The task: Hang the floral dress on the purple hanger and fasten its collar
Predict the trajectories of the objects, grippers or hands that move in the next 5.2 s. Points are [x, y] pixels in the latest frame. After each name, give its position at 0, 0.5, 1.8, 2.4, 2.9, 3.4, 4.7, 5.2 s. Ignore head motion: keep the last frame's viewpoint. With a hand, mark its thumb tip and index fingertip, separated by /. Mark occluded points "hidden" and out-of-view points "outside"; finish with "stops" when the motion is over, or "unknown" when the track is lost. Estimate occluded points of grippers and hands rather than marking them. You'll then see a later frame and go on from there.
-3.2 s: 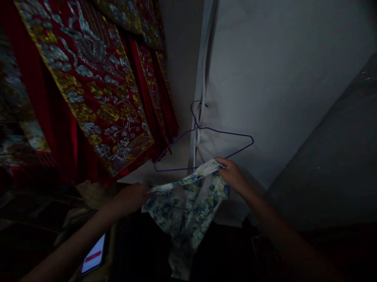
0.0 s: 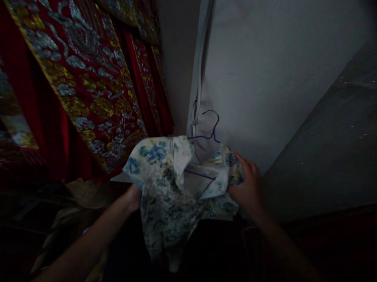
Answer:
white floral dress: [176, 192] [177, 187] [184, 186] [190, 181] [200, 186] [182, 177] [177, 238] [187, 219]
purple wire hanger: [206, 150] [194, 139] [199, 138] stops
left hand: [158, 164]/[169, 169] [165, 193]/[163, 188] [181, 227]/[175, 211] [195, 239]/[200, 243] [203, 158]/[209, 152] [127, 166]/[132, 167] [173, 211]/[177, 210] [165, 231]/[165, 233]
right hand: [224, 175]/[234, 153] [216, 168]/[224, 143] [195, 223]/[194, 244] [219, 151]/[217, 161] [210, 156]/[207, 168] [193, 200]/[189, 214] unknown

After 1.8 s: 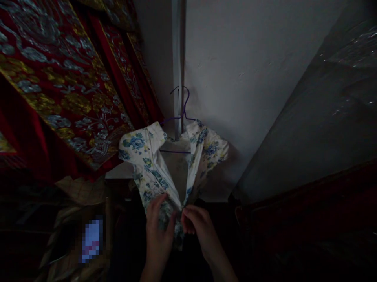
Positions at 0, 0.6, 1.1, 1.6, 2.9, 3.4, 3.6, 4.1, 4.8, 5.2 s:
white floral dress: [174, 174] [179, 169] [182, 171] [170, 166] [164, 219] [177, 203] [176, 196] [172, 195] [184, 188] [190, 177]
left hand: [172, 211]/[166, 198] [188, 220]/[192, 223] [185, 145]/[191, 139] [116, 160]/[120, 161] [160, 196]/[164, 196] [158, 216]/[159, 218] [151, 220]/[150, 223] [141, 203]/[140, 204] [152, 150]/[154, 148] [155, 129]/[159, 127]
right hand: [183, 205]/[183, 224] [200, 137]/[200, 147] [191, 143]/[189, 154] [181, 186]/[178, 199] unknown

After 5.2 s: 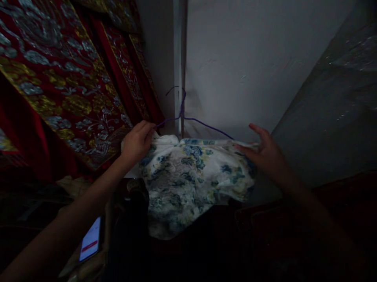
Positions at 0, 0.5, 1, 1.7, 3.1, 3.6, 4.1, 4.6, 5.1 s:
white floral dress: [188, 180] [187, 182] [179, 175] [166, 192] [136, 230] [162, 192] [177, 170] [177, 167] [172, 173]
purple wire hanger: [186, 129] [186, 129] [186, 129] [169, 124] [122, 200] [152, 138] [173, 128] stops
left hand: [155, 131]/[159, 129] [162, 131]/[163, 129] [145, 134]/[141, 145] [146, 136]/[167, 140] [124, 190]/[108, 211] [112, 162]/[118, 149] [173, 181]/[173, 162] [178, 200]/[182, 201] [174, 210]/[179, 207]

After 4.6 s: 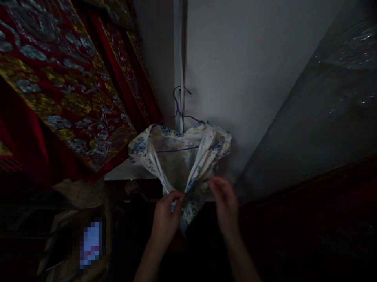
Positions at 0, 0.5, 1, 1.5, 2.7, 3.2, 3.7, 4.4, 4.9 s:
white floral dress: [180, 166] [176, 172] [180, 167] [176, 168] [182, 164] [179, 161] [177, 162] [170, 168] [172, 169]
left hand: [183, 199]/[187, 199] [180, 209]/[184, 206] [187, 211]/[188, 211] [189, 212]/[189, 216] [184, 174]/[182, 166] [184, 162]/[187, 164] [185, 158]/[186, 159] [174, 156]/[178, 159] [185, 174]/[184, 179]
right hand: [211, 183]/[212, 179] [186, 207]/[183, 216] [187, 209]/[190, 224] [193, 148]/[192, 157] [187, 158]/[188, 170] [189, 160]/[191, 171] [190, 162]/[192, 173] [183, 169]/[183, 178] [180, 127]/[182, 135]

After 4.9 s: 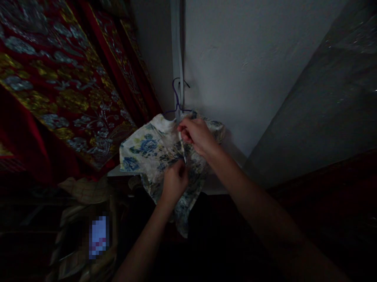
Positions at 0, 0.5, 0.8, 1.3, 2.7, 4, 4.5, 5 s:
white floral dress: [174, 164] [177, 165] [179, 165] [168, 160] [173, 180] [182, 177] [189, 158] [181, 167]
left hand: [186, 169]/[185, 174] [180, 154]/[178, 145] [182, 130]/[183, 131] [103, 142]/[120, 141] [150, 183]/[150, 182] [146, 133]/[156, 121] [142, 122]/[147, 122] [146, 120]/[146, 128]
right hand: [181, 122]/[184, 130] [189, 134]/[189, 144] [189, 139]/[189, 150] [180, 173]/[184, 184] [192, 137]/[188, 129] [211, 143]/[209, 130] unknown

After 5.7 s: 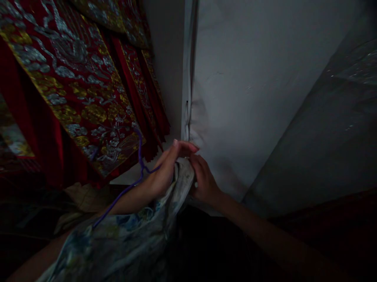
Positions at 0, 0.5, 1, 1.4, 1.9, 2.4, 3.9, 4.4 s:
white floral dress: [135, 235] [178, 185] [172, 183] [175, 184] [183, 181] [185, 176] [186, 176] [198, 213]
purple wire hanger: [138, 182] [204, 139] [190, 139] stops
left hand: [179, 142]/[193, 153] [148, 172]/[160, 176] unknown
right hand: [183, 183]/[189, 156] [231, 163]/[238, 150] [206, 189]/[197, 173] [186, 210]/[182, 209] [190, 218]/[191, 233] [195, 198]/[196, 213] [189, 194]/[188, 208] [221, 203]/[206, 204]

